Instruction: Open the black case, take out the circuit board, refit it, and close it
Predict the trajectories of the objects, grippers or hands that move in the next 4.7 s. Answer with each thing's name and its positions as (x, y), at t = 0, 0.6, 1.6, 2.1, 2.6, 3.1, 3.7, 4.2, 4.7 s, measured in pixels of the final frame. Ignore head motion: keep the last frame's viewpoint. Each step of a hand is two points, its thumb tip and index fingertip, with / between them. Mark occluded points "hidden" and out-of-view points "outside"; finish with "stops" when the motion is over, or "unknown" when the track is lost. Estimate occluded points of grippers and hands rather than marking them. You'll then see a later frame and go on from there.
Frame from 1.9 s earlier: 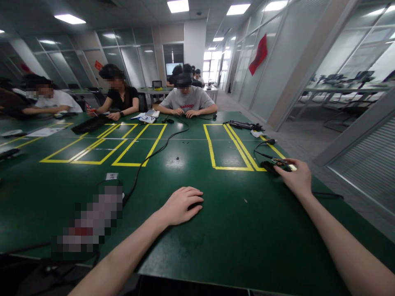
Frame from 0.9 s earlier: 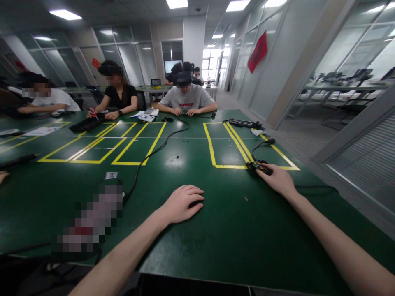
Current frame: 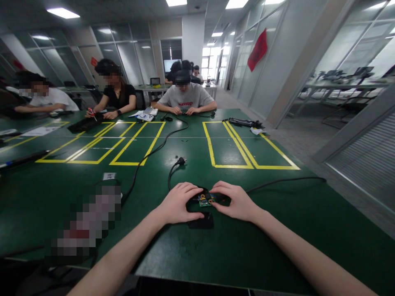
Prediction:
green circuit board with power cord: (206, 200) (201, 200) (200, 194) (200, 195) (201, 196) (201, 199) (202, 201) (202, 200) (203, 198)
black case base: (201, 221) (201, 221) (201, 221) (201, 221) (201, 221) (201, 221) (201, 221) (201, 221) (203, 203)
left hand: (203, 219)/(204, 191) (203, 208)/(203, 190) (192, 192)/(194, 193) (189, 194)/(191, 193) (189, 194)/(192, 194) (188, 200)/(191, 200) (191, 199)/(191, 204) (189, 199)/(191, 203) (191, 199)/(194, 198)
right hand: (214, 202)/(209, 196) (206, 201)/(209, 198) (207, 200)/(201, 189) (213, 194)/(212, 192) (216, 195)/(218, 199) (214, 199)/(212, 200) (211, 196)/(216, 203) (211, 197)/(217, 203) (212, 193)/(215, 197)

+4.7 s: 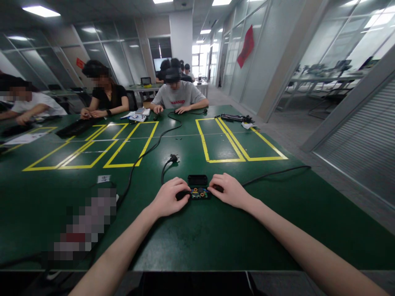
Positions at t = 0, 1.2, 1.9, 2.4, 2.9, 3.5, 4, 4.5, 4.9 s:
black case lid: (197, 179) (199, 184) (201, 194) (201, 194) (200, 190) (199, 189) (203, 189) (203, 194) (206, 196)
left hand: (188, 195)/(191, 194) (192, 203)/(195, 180) (195, 201)/(195, 194) (199, 200)/(200, 192) (198, 191)/(200, 187) (198, 195)/(197, 189) (195, 197)/(203, 182) (201, 201)/(200, 188) (201, 202)/(201, 193)
right hand: (208, 188)/(211, 191) (209, 187)/(207, 181) (209, 204)/(202, 193) (203, 201)/(203, 195) (205, 196)/(197, 186) (204, 191)/(201, 191) (205, 184)/(210, 181) (205, 200)/(204, 194) (206, 204)/(204, 195)

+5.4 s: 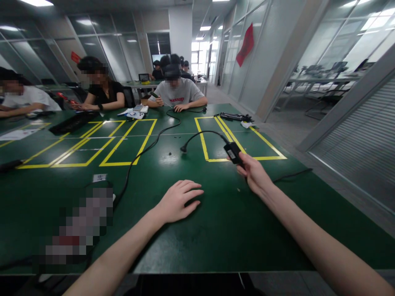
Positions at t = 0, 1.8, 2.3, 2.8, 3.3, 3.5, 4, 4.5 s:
green circuit board with power cord: hidden (257, 156) (271, 154) (259, 157) (196, 206) (194, 205) (197, 200) (198, 197)
black case lid: (235, 152) (266, 154) (253, 155) (246, 158) (232, 164) (225, 168) (196, 183) (196, 183)
black case base: (232, 155) hidden (259, 160) (252, 162) (199, 217) stops
left hand: (198, 202)/(205, 194) (196, 199)/(200, 199) (196, 199)/(200, 199) (196, 199)/(199, 199) (200, 208)/(195, 199) (199, 218)/(193, 200) (198, 211)/(200, 190) (187, 198)/(189, 196)
right hand: (237, 152)/(234, 157) (259, 153)/(271, 147) (262, 153)/(265, 150) (248, 158)/(252, 157) (200, 211)/(192, 202) (197, 214)/(189, 204) (198, 203)/(195, 198) (203, 202)/(195, 192)

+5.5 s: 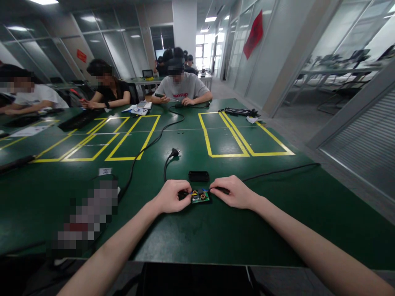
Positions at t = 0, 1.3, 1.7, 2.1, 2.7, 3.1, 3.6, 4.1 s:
left hand: (189, 196)/(188, 198) (189, 190)/(190, 192) (185, 191)/(188, 191) (185, 191)/(188, 193) (187, 191)/(186, 195) (197, 200)/(196, 172) (194, 199)/(196, 172) (195, 200)/(197, 178)
right hand: (210, 191)/(210, 194) (208, 189)/(207, 190) (208, 195)/(207, 191) (207, 197)/(208, 195) (206, 197)/(210, 196) (205, 178)/(204, 173) (204, 183)/(206, 179) (205, 184)/(205, 183)

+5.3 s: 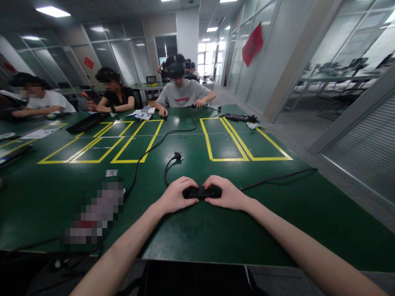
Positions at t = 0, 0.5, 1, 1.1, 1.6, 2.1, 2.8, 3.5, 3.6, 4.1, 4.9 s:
black case lid: (202, 191) (198, 188) (199, 189) (199, 189) (201, 191) (201, 192) (200, 192) (207, 180) (219, 161) (256, 152) (257, 154)
black case base: (202, 197) (198, 193) (198, 194) (199, 194) (201, 196) (202, 197) (200, 197) (207, 183) (217, 165) (256, 154) hidden
left hand: (196, 200)/(198, 191) (198, 195)/(199, 186) (199, 196)/(199, 186) (199, 196)/(198, 188) (200, 198)/(202, 187) (200, 200)/(201, 192) (200, 199)/(201, 191) (199, 192)/(204, 177) (197, 190)/(203, 176) (198, 194)/(202, 189) (198, 194)/(201, 192)
right hand: (207, 199)/(207, 192) (203, 195)/(200, 190) (203, 195)/(201, 190) (203, 196)/(201, 190) (203, 199)/(202, 193) (204, 193)/(204, 197) (203, 202)/(203, 194) (210, 182)/(216, 180) (224, 164)/(229, 167) (253, 155)/(259, 156) (263, 152)/(265, 154)

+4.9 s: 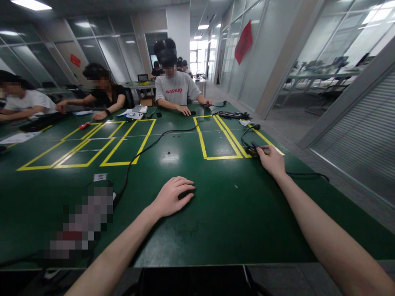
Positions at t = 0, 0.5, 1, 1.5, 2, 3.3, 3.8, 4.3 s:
green circuit board with power cord: (259, 150) (257, 151) (260, 150) (215, 172) (198, 188) (195, 187) (194, 185) (197, 195)
black case lid: (251, 150) (262, 148) (251, 150) (211, 164) hidden (191, 176) stops
black case base: hidden hidden (255, 156) (206, 176) (195, 201) stops
left hand: (193, 195)/(196, 192) (194, 197)/(197, 193) (194, 197)/(197, 193) (195, 194)/(198, 187) (195, 199)/(197, 183) (189, 189)/(192, 186) (188, 188)/(189, 184) (189, 197)/(189, 194)
right hand: (257, 149)/(258, 150) (252, 153)/(261, 143) (255, 153)/(259, 150) (213, 177)/(213, 171) (201, 191)/(196, 185) (201, 193)/(193, 182) (199, 188)/(192, 177) (208, 192)/(208, 194)

